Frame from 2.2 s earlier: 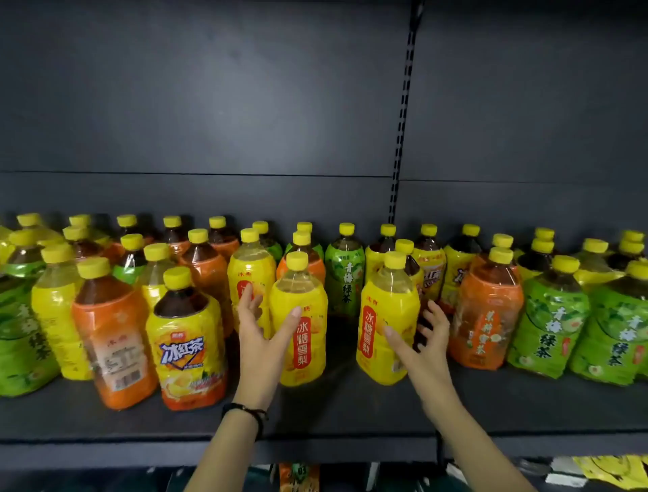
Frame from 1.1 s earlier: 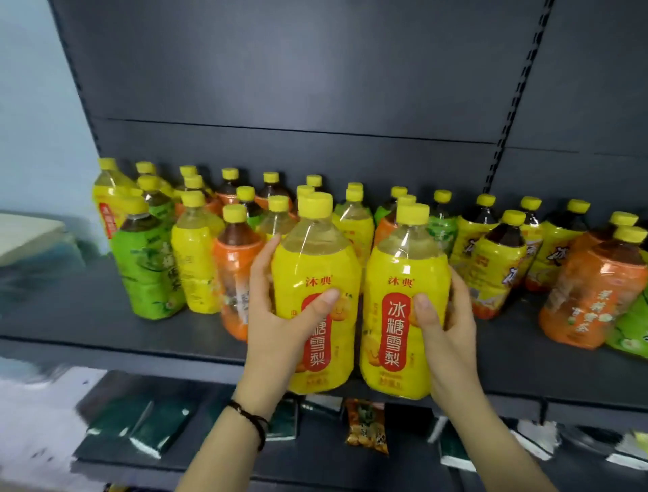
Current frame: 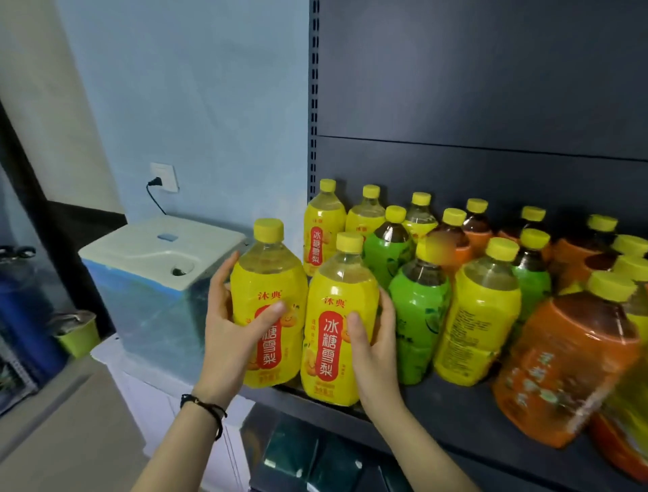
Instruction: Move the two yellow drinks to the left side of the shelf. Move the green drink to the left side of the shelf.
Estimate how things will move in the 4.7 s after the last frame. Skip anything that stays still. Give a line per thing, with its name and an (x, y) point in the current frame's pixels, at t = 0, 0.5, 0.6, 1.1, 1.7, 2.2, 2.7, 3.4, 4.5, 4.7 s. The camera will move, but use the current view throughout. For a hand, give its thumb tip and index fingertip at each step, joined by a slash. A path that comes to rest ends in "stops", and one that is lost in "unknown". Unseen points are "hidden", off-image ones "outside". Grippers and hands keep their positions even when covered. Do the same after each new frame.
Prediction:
yellow pear drink bottle: (268, 309) (294, 263) (299, 255) (314, 223) stops
yellow pear drink bottle: (340, 325) (313, 288) (311, 284) (287, 262) (292, 266) (296, 249) stops
green tea bottle: (418, 314) (418, 314) (418, 314) (418, 314) (418, 314) (382, 309) (341, 312) (301, 314) (285, 310) (285, 311)
yellow pear drink bottle: (478, 317) (478, 317) (478, 317) (478, 317) (478, 317) (478, 317) (478, 317) (473, 304) (367, 304) (367, 304)
green tea bottle: (387, 252) (387, 252) (387, 252) (387, 252) (387, 252) (387, 252) (387, 252) (387, 252) (387, 252) (397, 238)
left hand: (286, 304)/(240, 254) (296, 256)/(273, 221) (302, 244)/(276, 214) (282, 246)/(296, 238) (301, 283)/(294, 261) (298, 298)/(287, 288) (340, 327)/(335, 295) (311, 326)/(295, 297) (293, 325)/(280, 295) (291, 327)/(278, 296)
right hand: (345, 316)/(366, 278) (322, 299)/(360, 266) (320, 295)/(361, 264) (292, 268)/(335, 248) (368, 309)/(428, 311) (354, 323)/(415, 290) (345, 331)/(370, 291) (439, 310)/(523, 304) (379, 203)/(393, 191) (381, 210)/(388, 208)

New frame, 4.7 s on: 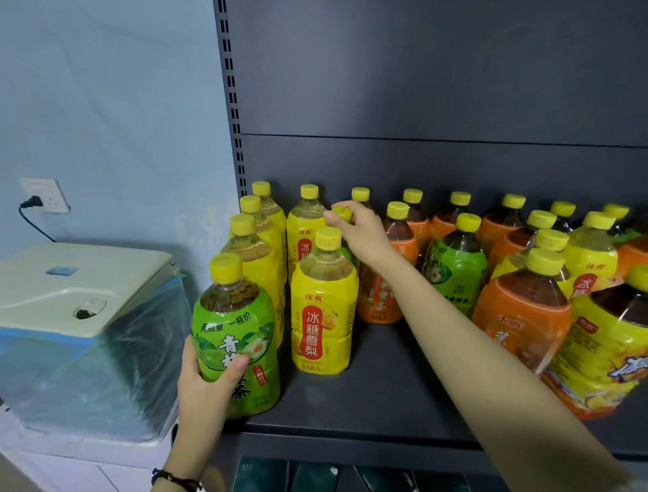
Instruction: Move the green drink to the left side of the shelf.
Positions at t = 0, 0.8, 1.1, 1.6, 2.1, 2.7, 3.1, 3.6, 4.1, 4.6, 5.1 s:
green tea bottle: (236, 343) (235, 345) (233, 345) (231, 343) (232, 334) (234, 336) (240, 351) (253, 385) (492, 432) outside outside
yellow pear drink bottle: (324, 307) (324, 307) (324, 307) (327, 319) (318, 273) (314, 253) stops
green tea bottle: (344, 238) (386, 312) (413, 318) (410, 315) (410, 315) (410, 315) (410, 318) (365, 361) (618, 465) outside outside
left hand: (247, 362)/(224, 327) (248, 359)/(223, 324) (248, 358)/(223, 323) (245, 361)/(224, 321) (250, 352)/(224, 312) (250, 349)/(231, 315) (255, 369)/(238, 328) (271, 406)/(249, 344) (510, 468)/(444, 369) outside outside
right hand: (325, 211)/(331, 208) (367, 289)/(390, 244) (395, 282)/(434, 246) (301, 339)/(357, 291) (305, 291)/(345, 244) (350, 326)/(366, 314) (404, 308)/(467, 298) (348, 355)/(406, 323) (607, 461)/(633, 390) outside outside

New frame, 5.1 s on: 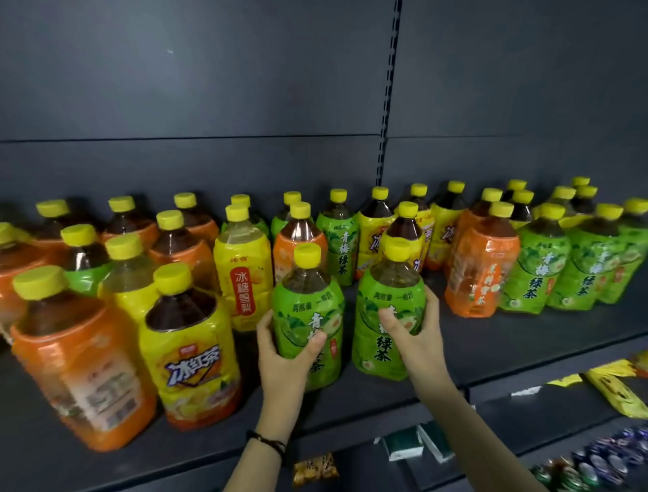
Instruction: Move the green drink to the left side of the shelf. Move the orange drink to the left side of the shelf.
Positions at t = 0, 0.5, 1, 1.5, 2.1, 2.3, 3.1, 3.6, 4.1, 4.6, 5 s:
green tea bottle: (308, 323) (327, 313) (360, 313) (372, 308) (379, 291) (372, 286) stops
green tea bottle: (390, 314) (356, 280) (347, 237) stops
yellow-labelled iced black tea bottle: (407, 235) (407, 235) (399, 258) (403, 244) stops
orange jasmine tea bottle: (299, 243) (299, 243) (299, 243) (299, 243) (299, 243) (299, 243) (311, 263) (330, 310) (295, 382) (108, 469) (80, 465)
yellow-labelled iced black tea bottle: (190, 353) (190, 353) (190, 353) (190, 353) (190, 353) (190, 353) (190, 353) (190, 353) (190, 353) (199, 349) (283, 320)
left hand: (331, 332)/(283, 304) (355, 327)/(303, 298) (396, 328)/(335, 297) (405, 319)/(345, 291) (332, 291)/(297, 286) (310, 271)/(259, 264) (336, 271)/(284, 261) (352, 321)/(291, 300) (321, 393)/(233, 359) outside/(43, 436) outside/(13, 432)
right hand: (375, 308)/(409, 277) (363, 282)/(381, 251) (392, 267)/(417, 241) (406, 273)/(405, 252) (387, 294)/(388, 258) (380, 288)/(379, 256) (383, 288)/(380, 256) (385, 291)/(383, 257) (328, 326)/(333, 323) (187, 372)/(221, 308) (267, 335)/(298, 293)

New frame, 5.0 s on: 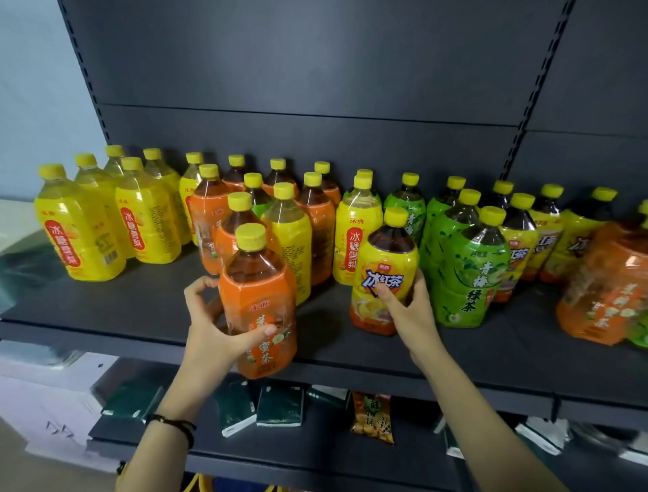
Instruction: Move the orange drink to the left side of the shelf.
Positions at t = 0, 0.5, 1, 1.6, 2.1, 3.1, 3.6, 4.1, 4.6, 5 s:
orange jasmine tea bottle: (258, 307) (177, 302) (166, 286) (175, 305) (286, 284) (307, 254) (312, 256) (313, 259) stops
yellow-labelled iced black tea bottle: (385, 276) (393, 271) (393, 271) (393, 271) (393, 271) (393, 271) (393, 271) (393, 271) (391, 269) (404, 248)
orange jasmine tea bottle: (238, 231) (238, 231) (223, 258) (193, 249) (193, 249) (186, 236) stops
yellow pear drink bottle: (289, 241) (289, 241) (289, 241) (289, 241) (289, 241) (289, 241) (258, 245) (243, 263) (257, 280) (262, 275)
left hand: (276, 341)/(225, 280) (206, 319)/(146, 281) (182, 317)/(138, 265) (199, 340)/(146, 284) (230, 281)/(207, 258) (210, 231)/(155, 225) (275, 238)/(241, 215) (276, 262)/(217, 239) (264, 289)/(240, 254) (297, 282)/(240, 265)
right hand: (372, 281)/(400, 259) (307, 275)/(323, 253) (237, 284)/(303, 236) (237, 271)/(259, 239) (277, 271)/(308, 232) (300, 241)/(330, 216) (304, 243)/(332, 217) (311, 258)/(334, 226) (369, 290)/(420, 257) (388, 262)/(432, 241)

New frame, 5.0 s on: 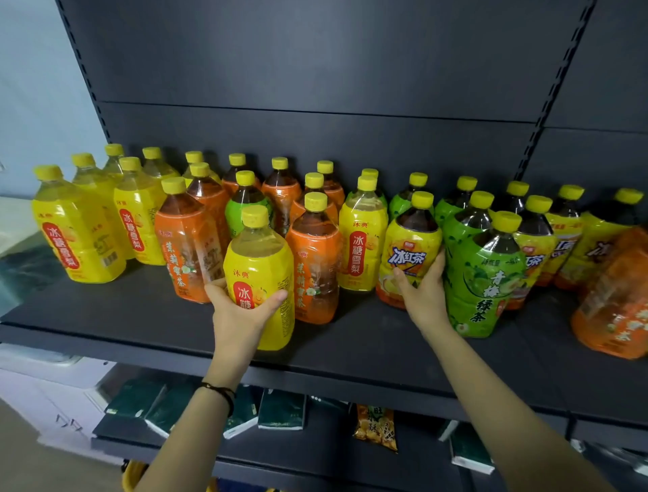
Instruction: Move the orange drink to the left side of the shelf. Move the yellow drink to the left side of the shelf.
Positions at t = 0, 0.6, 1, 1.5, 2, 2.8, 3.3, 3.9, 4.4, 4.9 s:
yellow-labelled iced black tea bottle: (410, 254) (420, 263) stops
orange jasmine tea bottle: (188, 244) (188, 244) (188, 244) (188, 244) (188, 244) (188, 244) (188, 244) (188, 244) (158, 239) (190, 251)
yellow pear drink bottle: (259, 284) (260, 280) (258, 280) (253, 283) (254, 289) (82, 277) (70, 251) (74, 224) stops
yellow pear drink bottle: (362, 236) (359, 238) (360, 244) (370, 277) (376, 293) (200, 298) (130, 272) (140, 269) (136, 272) (128, 268)
left hand: (295, 292)/(237, 272) (277, 292)/(236, 278) (278, 296)/(233, 273) (276, 294)/(228, 275) (281, 298)/(237, 266) (113, 289)/(108, 267) (89, 265)/(72, 246) (71, 258)/(75, 250) (103, 297)/(109, 256) (99, 294)/(100, 255)
right hand: (393, 268)/(439, 246) (340, 211)/(380, 174) (333, 223)/(353, 210) (342, 244)/(369, 230) (363, 304)/(401, 252) (148, 307)/(224, 255) (71, 276)/(151, 241) (90, 274)/(157, 243) (151, 257)/(213, 237) (211, 268)/(260, 247)

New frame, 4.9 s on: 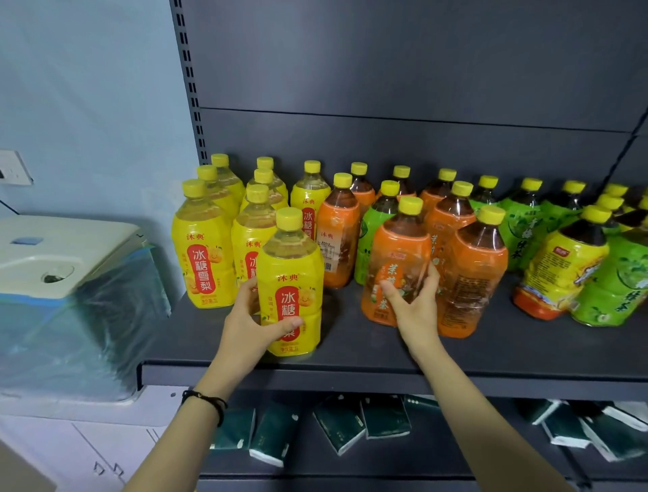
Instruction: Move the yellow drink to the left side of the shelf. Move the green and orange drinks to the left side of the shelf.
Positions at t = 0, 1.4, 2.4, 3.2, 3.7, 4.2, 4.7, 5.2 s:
orange jasmine tea bottle: (398, 266) (446, 229) stops
yellow pear drink bottle: (290, 288) (291, 285) (299, 286) (290, 284) (313, 279) (321, 256) (311, 230) (308, 231)
green tea bottle: (378, 231) (379, 238) (432, 287) stops
orange jasmine tea bottle: (338, 231) (338, 231) (338, 231) (338, 233) (371, 228) (370, 235) stops
left hand: (302, 319)/(270, 276) (305, 315)/(271, 276) (315, 313)/(272, 276) (306, 315)/(265, 276) (326, 307)/(279, 271) (257, 267)/(175, 245) (257, 267)/(177, 239) (244, 272)/(181, 253)
right hand: (381, 281)/(422, 256) (363, 217)/(401, 196) (406, 271)/(466, 244) (323, 237)/(360, 216) (338, 232)/(386, 213) (314, 258)/(348, 226) (303, 228)/(342, 207) (402, 298)/(410, 293)

